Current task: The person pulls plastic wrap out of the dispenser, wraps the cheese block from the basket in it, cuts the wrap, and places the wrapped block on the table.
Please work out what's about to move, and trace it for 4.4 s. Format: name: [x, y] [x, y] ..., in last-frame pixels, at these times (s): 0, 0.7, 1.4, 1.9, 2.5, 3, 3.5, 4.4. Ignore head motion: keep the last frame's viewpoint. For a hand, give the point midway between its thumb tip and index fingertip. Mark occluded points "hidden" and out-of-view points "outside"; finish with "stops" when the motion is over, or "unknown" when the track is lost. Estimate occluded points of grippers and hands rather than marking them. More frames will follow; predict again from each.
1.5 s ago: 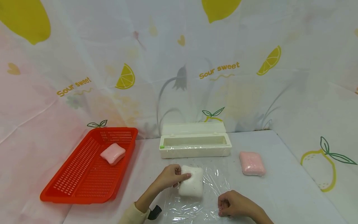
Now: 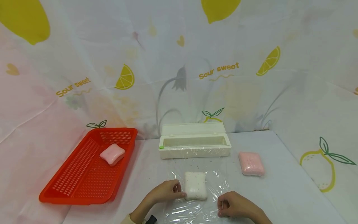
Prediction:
clear plastic wrap sheet: [199, 194] [198, 192] [197, 191] [197, 192] [197, 191] [197, 191] [198, 190] [197, 179]
left hand: [180, 195] [169, 223] outside [163, 223] outside outside outside [170, 184]
right hand: [217, 215] [217, 215] outside outside [218, 212] [218, 206] [219, 205] [217, 182]

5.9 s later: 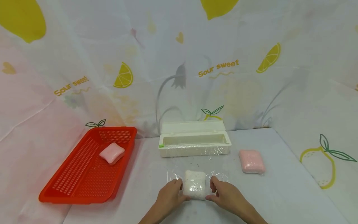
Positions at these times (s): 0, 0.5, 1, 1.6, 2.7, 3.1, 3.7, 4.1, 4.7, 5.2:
white cheese block: [195, 185] [195, 184] [195, 174] [195, 162] [195, 159] stops
clear plastic wrap sheet: [197, 177] [197, 176] [196, 169] [195, 160] stops
left hand: [183, 196] [184, 195] [184, 177] [184, 157] [173, 149] [161, 145] [161, 146] stops
right hand: [206, 195] [201, 197] [201, 179] [198, 159] [200, 152] [200, 150] [187, 147] [165, 144] [158, 148] [163, 148]

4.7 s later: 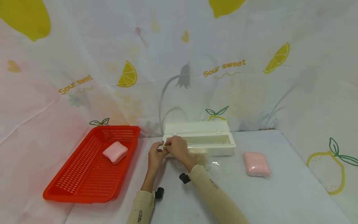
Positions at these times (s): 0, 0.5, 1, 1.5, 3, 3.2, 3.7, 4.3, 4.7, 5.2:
green cutter slider: [166, 146] [169, 147] [173, 146] [233, 145] stops
left hand: [163, 147] [164, 148] [164, 148] [164, 147] [167, 151] [167, 152] [168, 154] [174, 162] [179, 164] [182, 159]
right hand: [161, 148] [166, 148] [172, 148] [229, 146] [228, 149] [228, 151] [224, 151] [216, 159] [210, 162] [207, 165]

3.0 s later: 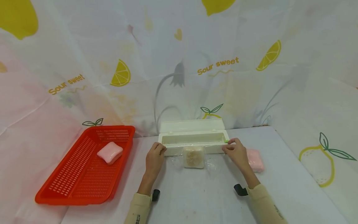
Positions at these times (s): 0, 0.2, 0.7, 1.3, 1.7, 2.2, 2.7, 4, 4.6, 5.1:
white cheese block: [194, 157] [194, 157] [194, 157] [194, 157] [194, 157] [194, 158] [194, 158] [195, 174] [194, 189] [194, 189]
clear plastic wrap sheet: [194, 157] [194, 157] [194, 157] [194, 158] [194, 158] [194, 158] [194, 158] [195, 174] [194, 190] [194, 192]
left hand: [162, 150] [162, 151] [164, 153] [170, 160] [175, 162] [178, 158] [178, 158] [183, 158] [190, 166] [189, 165]
right hand: [223, 146] [223, 148] [219, 149] [211, 156] [206, 160] [203, 162] [204, 161] [203, 184] [196, 204] [192, 206]

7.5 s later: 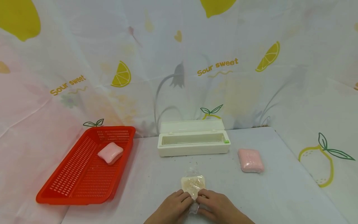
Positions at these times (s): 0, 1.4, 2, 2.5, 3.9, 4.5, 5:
left hand: [189, 207] [190, 194] [190, 192] [202, 199] [190, 190] [190, 190] [190, 194]
right hand: [193, 210] [194, 190] [197, 189] [207, 176] [208, 179] [203, 194] [198, 199]

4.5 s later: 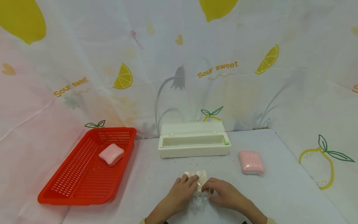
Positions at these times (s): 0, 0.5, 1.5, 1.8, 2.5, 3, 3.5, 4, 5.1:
left hand: [190, 192] [190, 195] [195, 187] [195, 183] [196, 186] [194, 192] [188, 192] [189, 191] [184, 179]
right hand: [203, 196] [198, 201] [196, 192] [196, 187] [195, 184] [196, 191] [203, 189] [203, 188] [201, 179]

